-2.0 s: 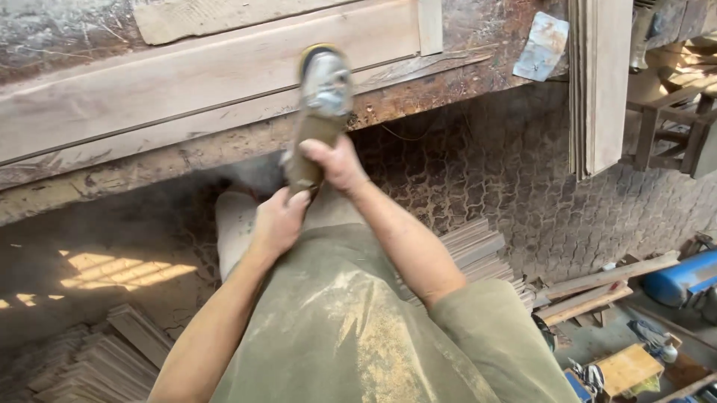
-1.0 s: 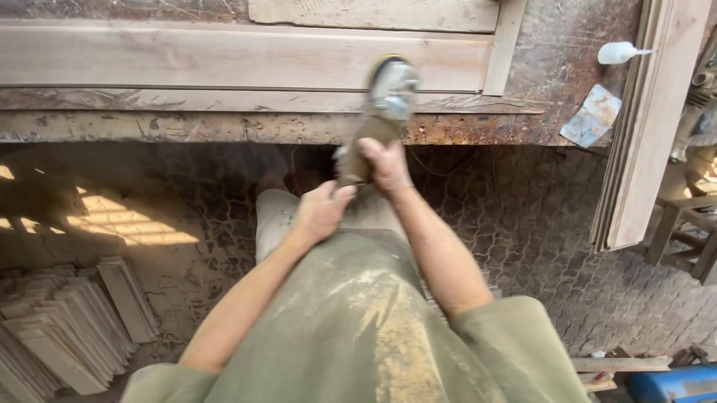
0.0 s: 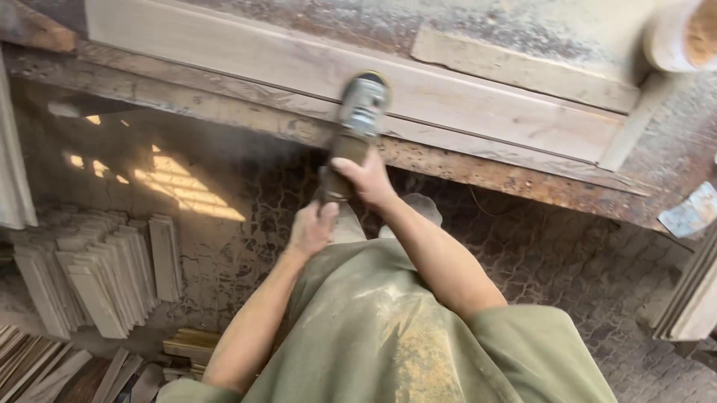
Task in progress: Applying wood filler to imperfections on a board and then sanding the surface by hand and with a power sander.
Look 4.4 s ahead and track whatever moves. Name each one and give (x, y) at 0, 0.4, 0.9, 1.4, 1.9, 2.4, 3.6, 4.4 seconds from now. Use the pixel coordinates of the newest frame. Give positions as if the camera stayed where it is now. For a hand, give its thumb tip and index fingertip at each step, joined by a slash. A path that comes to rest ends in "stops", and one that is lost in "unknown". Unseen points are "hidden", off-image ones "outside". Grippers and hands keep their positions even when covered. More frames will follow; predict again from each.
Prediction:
olive-green power disc sander: (355, 132) (261, 100) (499, 153) (604, 177) (329, 104) (57, 70) (493, 302) (529, 342)
left hand: (341, 204)/(337, 223) (266, 173)/(286, 206) (445, 214)/(427, 233) (534, 219)/(502, 220) (310, 169)/(304, 183) (92, 142)/(135, 177) (436, 322)/(435, 295) (478, 339)/(478, 324)
right hand: (331, 164)/(339, 146) (243, 132)/(260, 117) (457, 169)/(465, 156) (557, 174)/(557, 163) (324, 124)/(332, 111) (50, 103)/(84, 90) (478, 287)/(478, 280) (499, 365)/(517, 338)

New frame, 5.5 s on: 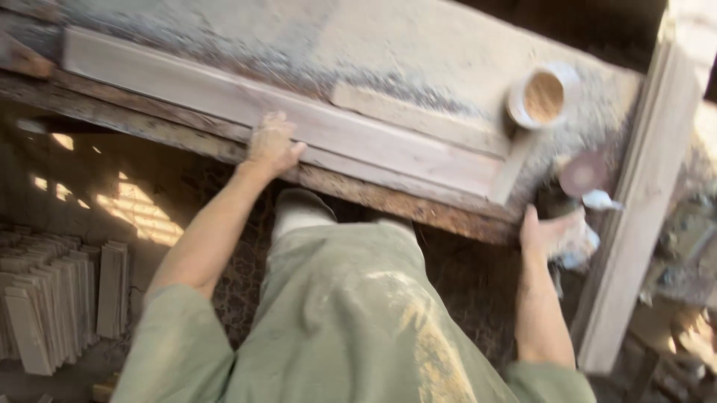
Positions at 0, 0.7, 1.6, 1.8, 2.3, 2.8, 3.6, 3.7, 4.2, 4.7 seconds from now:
olive-green power disc sander: (563, 204) (496, 196) (496, 196) (496, 196) (496, 196) (496, 196) hidden hidden hidden hidden
long pale wooden board: (280, 115) (280, 130) (198, 162) (123, 141) outside (24, 52) hidden hidden hidden hidden
bundle of long wooden boards: outside outside outside outside outside outside (23, 65) (41, 45) (59, 68) (104, 216)
left hand: (305, 147)/(294, 135) (267, 122)/(265, 111) (144, 203)/(144, 173) (82, 171)/(75, 149) outside outside (9, 171)/(1, 170) (13, 169)/(5, 158) outside (50, 310)/(40, 301)
right hand: (529, 207)/(580, 209) (306, 196)/(323, 190) (174, 136)/(181, 146) (79, 111)/(84, 116) (45, 123)/(78, 117) (73, 149)/(99, 144) outside (5, 20)/outside outside (57, 125)/(54, 122)

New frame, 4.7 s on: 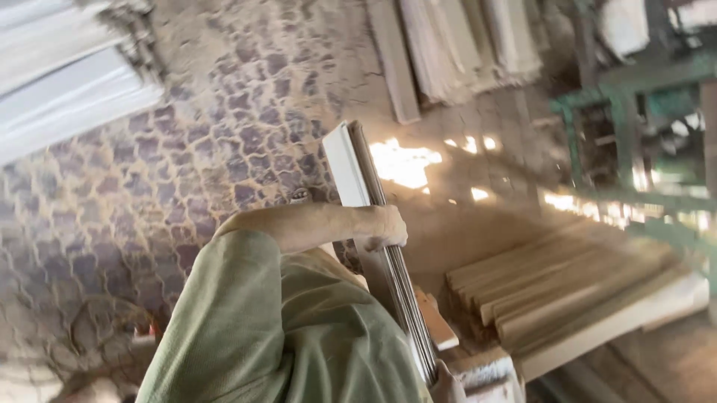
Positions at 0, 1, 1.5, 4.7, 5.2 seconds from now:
bundle of long wooden boards: (387, 274) (189, 112) (52, 151) outside outside
left hand: (369, 247)/(384, 243) (51, 106)/(121, 124) outside outside unknown
right hand: (423, 379)/(430, 368) (246, 108)/(264, 72) (57, 100)/(72, 78) (24, 205)/(47, 192) outside

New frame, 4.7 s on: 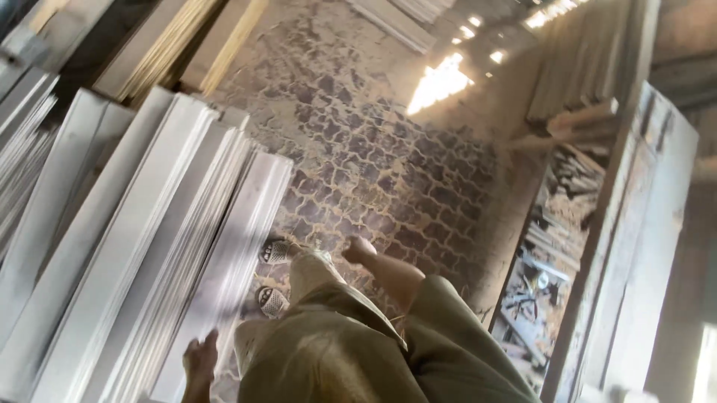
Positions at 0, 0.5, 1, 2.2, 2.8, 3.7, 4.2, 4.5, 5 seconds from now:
long wooden board with a dark knot: hidden outside outside outside outside (695, 243) (630, 271) (632, 246) (628, 245)
right hand: (350, 255)/(345, 243) (383, 335)/(383, 338) (443, 361)/(438, 360) outside outside (601, 267)/(638, 270) (609, 282)/(601, 282) (587, 300)/(580, 305) (560, 287)/(546, 294)

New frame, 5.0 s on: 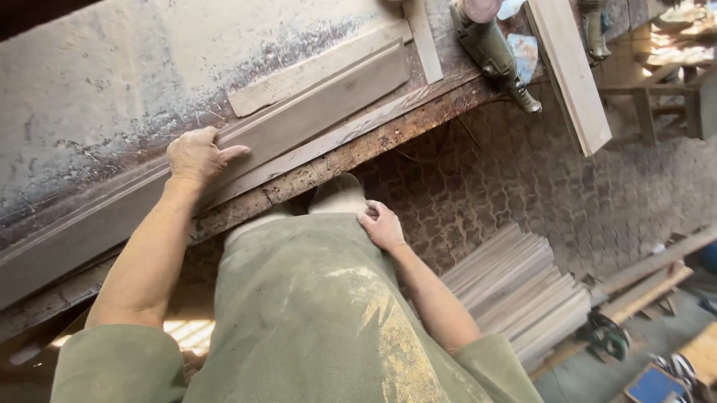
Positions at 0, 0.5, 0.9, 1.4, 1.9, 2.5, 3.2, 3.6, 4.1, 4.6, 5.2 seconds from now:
long wooden board with a dark knot: (196, 179) (199, 168) (204, 162) (209, 167) (310, 113) stops
small white glue bottle: (510, 7) (510, 7) (510, 7) (510, 7) (510, 7) (510, 7) hidden hidden hidden hidden (419, 169)
left hand: (245, 151)/(217, 148) (259, 170)/(240, 158) (257, 158)/(241, 148) (249, 158)/(233, 157) (242, 148)/(218, 150) (363, 124)/(350, 120) (512, 76)/(496, 104) (510, 75)/(494, 90) (507, 86)/(489, 99) (511, 82)/(493, 96) (431, 151)/(423, 133)
right hand: (359, 215)/(366, 202) (323, 227)/(334, 211) (308, 221)/(317, 207) (318, 207)/(325, 199) (494, 64)/(498, 64) outside outside (507, 64)/(495, 60) (520, 73)/(520, 64) (518, 68)/(520, 63) outside

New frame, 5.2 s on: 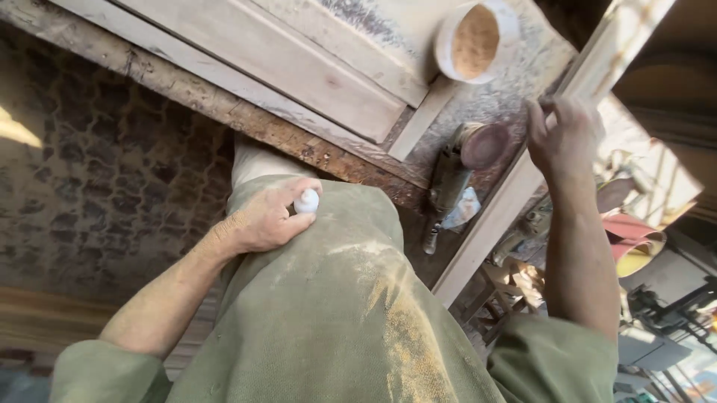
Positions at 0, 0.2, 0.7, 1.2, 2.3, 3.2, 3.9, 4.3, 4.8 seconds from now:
small white glue bottle: (306, 201) (277, 190) (263, 166) (251, 150) (299, 118) (225, 102) (263, 85) (251, 71) (119, 32)
worn pale blue sandpaper sheet: (463, 208) (463, 208) (463, 208) (463, 208) (463, 208) (463, 208) (460, 203) (486, 230) (251, 79)
left hand: (305, 217)/(317, 195) (301, 197)/(294, 173) (281, 173)/(269, 158) (276, 148)/(260, 132) (314, 118)/(298, 126) (251, 101)/(241, 95) (302, 102)/(295, 97) (293, 89)/(284, 80) (146, 46)/(131, 28)
right hand: (541, 105)/(541, 98) (474, 42)/(464, 43) (446, 52)/(436, 59) (287, 128)/(325, 82) (344, 164)/(380, 129) (253, 138)/(254, 79) (448, 207)/(465, 216) (482, 222)/(486, 223) (266, 99)/(270, 67)

